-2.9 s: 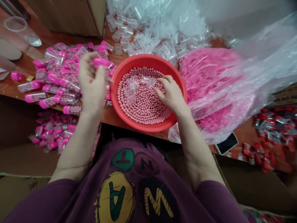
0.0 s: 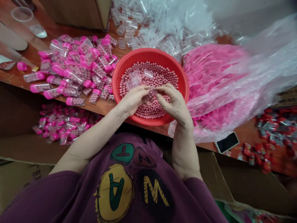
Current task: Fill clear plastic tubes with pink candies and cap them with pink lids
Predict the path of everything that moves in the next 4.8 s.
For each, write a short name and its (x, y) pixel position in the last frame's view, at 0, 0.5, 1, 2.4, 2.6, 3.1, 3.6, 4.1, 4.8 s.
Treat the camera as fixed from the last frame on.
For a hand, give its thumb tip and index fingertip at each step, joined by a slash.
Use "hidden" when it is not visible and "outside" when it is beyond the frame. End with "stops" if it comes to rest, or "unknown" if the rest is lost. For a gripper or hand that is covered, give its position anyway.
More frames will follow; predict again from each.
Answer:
clear plastic tube: (150, 95) (143, 86) (147, 89) (145, 90) (146, 91) (148, 94) (143, 91) (143, 92) hidden
pink plastic lid: (163, 96) (151, 96) (156, 80) (150, 86) (152, 88) (154, 89) (149, 87) (147, 88) hidden
left hand: (151, 91)/(156, 87) (142, 76)/(147, 78) (148, 89)/(149, 85) (152, 87)/(152, 84) (155, 87)/(154, 86) (160, 90)/(155, 88) (155, 85)/(151, 86) (154, 85)/(150, 88) (123, 59)/(121, 45)
right hand: (160, 94)/(153, 89) (152, 97)/(152, 97) (156, 84)/(156, 76) (155, 94)/(149, 84) (161, 90)/(165, 77) (145, 98)/(151, 84) (141, 97)/(147, 84) (141, 96)/(146, 88) (151, 81)/(151, 77)

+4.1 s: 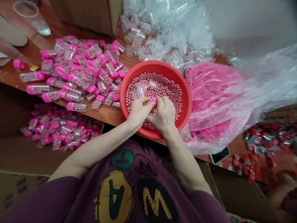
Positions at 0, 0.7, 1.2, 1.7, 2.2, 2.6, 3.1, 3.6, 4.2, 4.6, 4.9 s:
clear plastic tube: (153, 85) (155, 88) (164, 99) (161, 104) (165, 105) (169, 105) (162, 107) (169, 108) (179, 109) (165, 114) (163, 113)
pink plastic lid: hidden hidden hidden hidden hidden hidden hidden hidden hidden (220, 129) (182, 112)
left hand: (162, 99)/(157, 101) (132, 70)/(133, 57) (155, 101)/(159, 100) (159, 105)/(159, 105) (158, 107)/(158, 107) (168, 110)/(170, 106) (162, 111)/(165, 106) (162, 111)/(166, 110) (181, 116)/(183, 108) (168, 110)/(171, 110) (165, 107)/(168, 108)
right hand: (146, 107)/(151, 99) (155, 91)/(155, 87) (170, 99)/(166, 98) (190, 110)/(188, 102) (196, 131)/(193, 127) (192, 128)/(193, 124) (189, 129)/(189, 124) (192, 129)/(194, 125) (189, 129)/(188, 127) (215, 131)/(221, 127) (186, 116)/(183, 108)

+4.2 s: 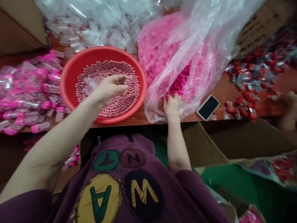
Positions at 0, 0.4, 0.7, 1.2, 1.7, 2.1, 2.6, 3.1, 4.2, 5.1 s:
clear plastic tube: (127, 82) (114, 93) (112, 93) (108, 92) (106, 88) (109, 90) (110, 91) (108, 89) (103, 91) (103, 94)
pink plastic lid: hidden (176, 82) (122, 83) (116, 83) (109, 76) (109, 81) (115, 78) (107, 81) (107, 85) (106, 87)
left hand: (130, 87)/(131, 79) (112, 87)/(117, 86) (109, 87)/(113, 86) (105, 86)/(107, 86) (107, 91)/(108, 84) (108, 93)/(112, 83) (108, 95)/(113, 83) (109, 85)/(109, 83) (107, 85)/(106, 84) (108, 91)/(108, 87)
right hand: (164, 98)/(165, 97) (171, 86)/(177, 79) (124, 84)/(122, 79) (118, 84)/(114, 82) (110, 77)/(109, 74) (112, 82)/(107, 80) (116, 80)/(114, 77) (109, 81)/(108, 80) (109, 93)/(104, 81) (105, 96)/(102, 84)

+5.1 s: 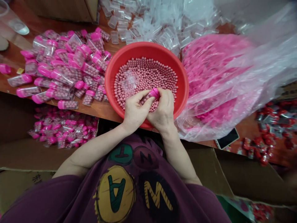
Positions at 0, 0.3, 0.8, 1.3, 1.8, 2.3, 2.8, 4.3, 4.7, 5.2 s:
clear plastic tube: (147, 98) (146, 98) (146, 98) (147, 94) (145, 95) (138, 91) hidden hidden hidden hidden
pink plastic lid: (154, 93) (153, 93) (153, 93) (152, 89) (152, 93) (143, 87) hidden hidden hidden hidden
clear plastic tube: hidden hidden hidden hidden hidden hidden (136, 77) (153, 100) (147, 100) (146, 102)
left hand: (154, 97)/(155, 93) (153, 96)/(154, 92) (154, 97)/(155, 93) (157, 91)/(156, 91) (152, 93)/(150, 85) (146, 85)/(145, 82) (101, 52)/(90, 35) (156, 87)/(160, 94) (153, 82)/(152, 93) (151, 90)/(151, 96)
right hand: (148, 101)/(154, 89) (145, 102)/(153, 90) (146, 102)/(151, 85) (144, 102)/(151, 84) (144, 101)/(149, 92) (136, 97)/(139, 85) (141, 79)/(137, 75) (165, 97)/(161, 93) (166, 104)/(163, 100) (201, 112)/(199, 110)

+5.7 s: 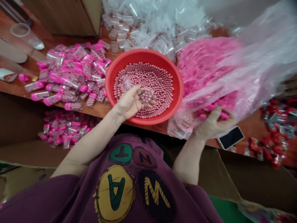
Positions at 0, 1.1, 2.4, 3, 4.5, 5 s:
clear plastic tube: (147, 95) (147, 97) (145, 95) (145, 98) (85, 66) hidden
pink plastic lid: hidden (152, 89) (150, 91) (150, 94) (84, 58) hidden
clear plastic tube: (126, 84) (126, 84) (126, 84) (126, 84) (126, 84) (138, 79)
left hand: (143, 82)/(152, 89) (151, 96)/(151, 94) (152, 93)/(152, 92) (155, 93)/(153, 94) (87, 60)/(81, 51) (132, 82)/(140, 75)

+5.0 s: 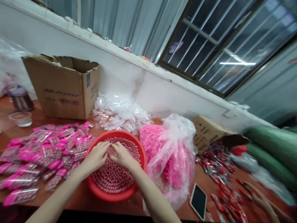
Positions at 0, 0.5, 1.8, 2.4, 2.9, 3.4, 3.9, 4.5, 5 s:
clear plastic tube: (110, 149) (111, 156) (114, 163) (114, 167) (102, 154) (119, 170) (121, 170) (111, 163) (108, 160)
handful of pink lids: hidden hidden hidden hidden hidden hidden (164, 168) (170, 170) (121, 163)
left hand: (106, 152)/(112, 146) (109, 157)/(113, 151) (114, 159)/(116, 157) (114, 167)/(118, 164) (104, 148)/(105, 145) (119, 161)/(120, 161) (122, 163)/(121, 162) (112, 153)/(112, 155) (108, 150)/(109, 152)
right hand: (109, 156)/(108, 148) (122, 165)/(120, 157) (117, 160)/(117, 151) (118, 166)/(115, 163) (119, 165)/(119, 162) (155, 177)/(154, 175) (161, 170)/(165, 166) (166, 165)/(169, 167) (120, 162)/(121, 160)

